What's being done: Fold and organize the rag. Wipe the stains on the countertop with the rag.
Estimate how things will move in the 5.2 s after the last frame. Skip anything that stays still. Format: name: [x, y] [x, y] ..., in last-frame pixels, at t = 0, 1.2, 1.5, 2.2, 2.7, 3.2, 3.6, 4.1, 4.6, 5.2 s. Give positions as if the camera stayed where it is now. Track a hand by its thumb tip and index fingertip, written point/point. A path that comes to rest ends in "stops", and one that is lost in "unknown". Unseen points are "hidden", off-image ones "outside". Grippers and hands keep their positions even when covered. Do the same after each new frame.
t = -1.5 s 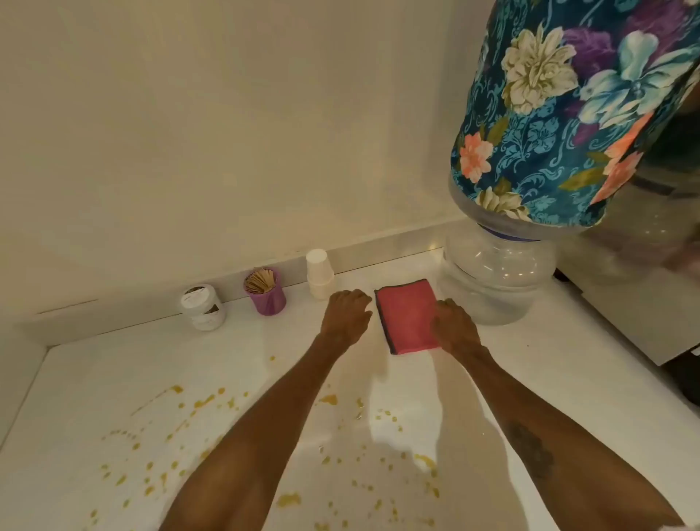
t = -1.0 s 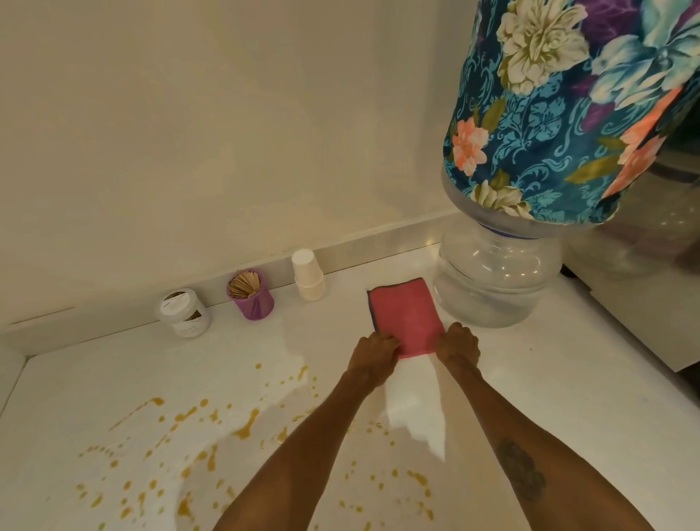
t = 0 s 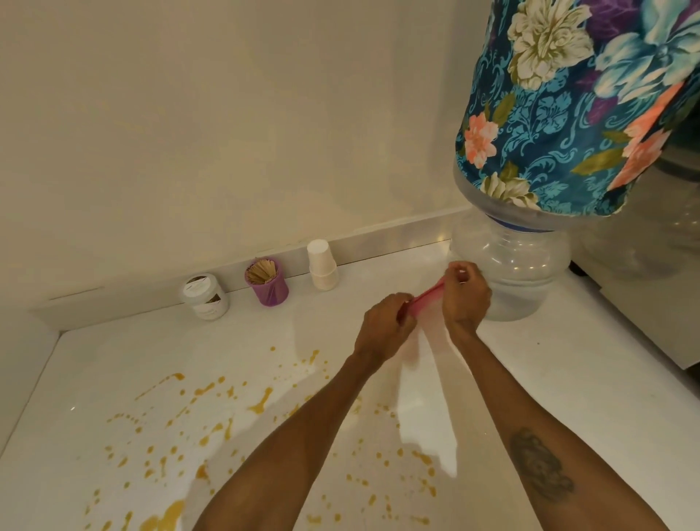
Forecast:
pink rag with gray trim: [427, 298] [368, 367] [363, 393] [370, 390] [364, 378] [352, 401] [229, 411] [202, 414] [216, 380] [183, 421]
left hand: [413, 315]/[415, 302] [369, 423]/[378, 419] [297, 435]/[291, 447] [41, 464]/[49, 439] [36, 472]/[46, 444] [40, 474]/[48, 445] [39, 470]/[44, 443] [36, 472]/[43, 442] stops
right hand: [455, 269]/[448, 267] [329, 381]/[322, 379] [344, 422]/[336, 415] [346, 375]/[348, 349] [336, 364]/[347, 337] [315, 388]/[319, 360] [201, 420]/[196, 395] [165, 414]/[165, 390] [179, 380]/[177, 355] [145, 428]/[136, 406]

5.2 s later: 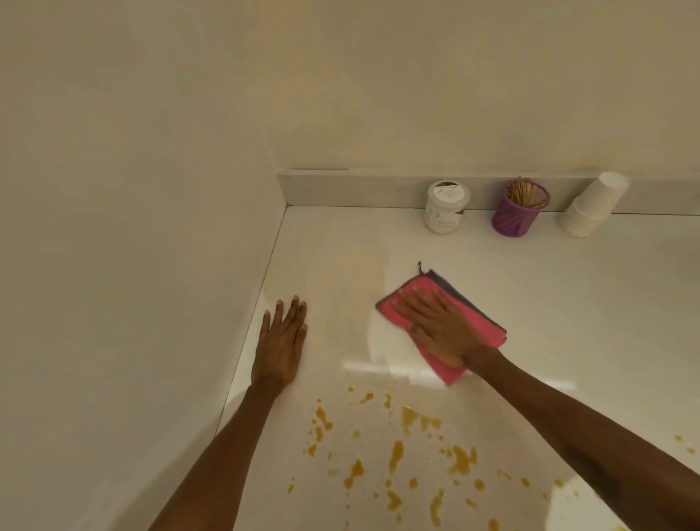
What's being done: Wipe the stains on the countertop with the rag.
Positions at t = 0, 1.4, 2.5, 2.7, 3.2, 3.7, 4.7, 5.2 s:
pink rag with gray trim: [441, 326] [366, 444] [589, 527] [584, 452] outside [684, 526] [673, 527] [699, 410]
left hand: [301, 325]/[300, 300] [296, 365]/[295, 337] [391, 410]/[383, 376] [391, 413]/[384, 378] [397, 414]/[386, 379] [395, 412]/[385, 380] [402, 416]/[388, 381] [397, 412]/[385, 376]
right hand: [406, 321]/[392, 297] [325, 456]/[316, 417] [546, 506]/[535, 458] [544, 434]/[538, 392] [667, 501]/[659, 450] [634, 505]/[621, 456] [633, 505]/[611, 464] [649, 377]/[658, 346]

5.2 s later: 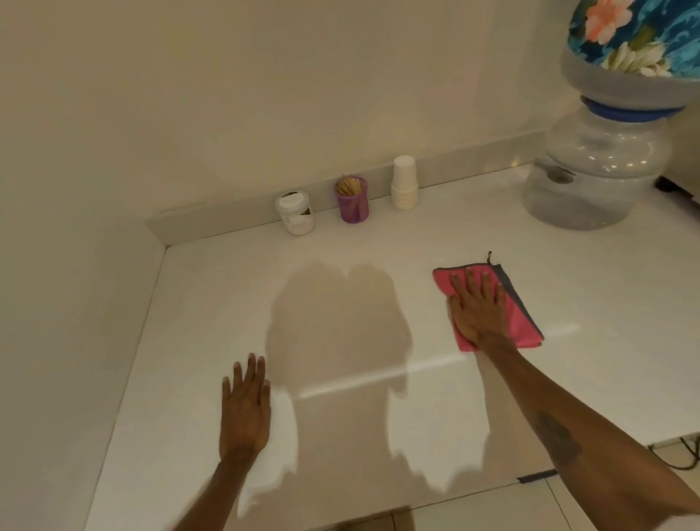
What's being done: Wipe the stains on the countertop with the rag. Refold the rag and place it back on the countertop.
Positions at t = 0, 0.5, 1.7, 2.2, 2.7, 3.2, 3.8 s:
pink rag with gray trim: [487, 308] [392, 302] [327, 282] [389, 265] [481, 236] [509, 215] [507, 216]
left hand: [261, 383]/[254, 360] [256, 381]/[249, 357] [292, 285]/[328, 300] [362, 261]/[364, 256] [457, 231]/[455, 225] [489, 215]/[470, 208] [488, 231]/[476, 219]
right hand: [451, 294]/[455, 271] [369, 307]/[372, 304] [320, 246]/[307, 250] [404, 239]/[394, 238] [500, 219]/[488, 208] [537, 202]/[526, 193] [524, 215]/[523, 213]

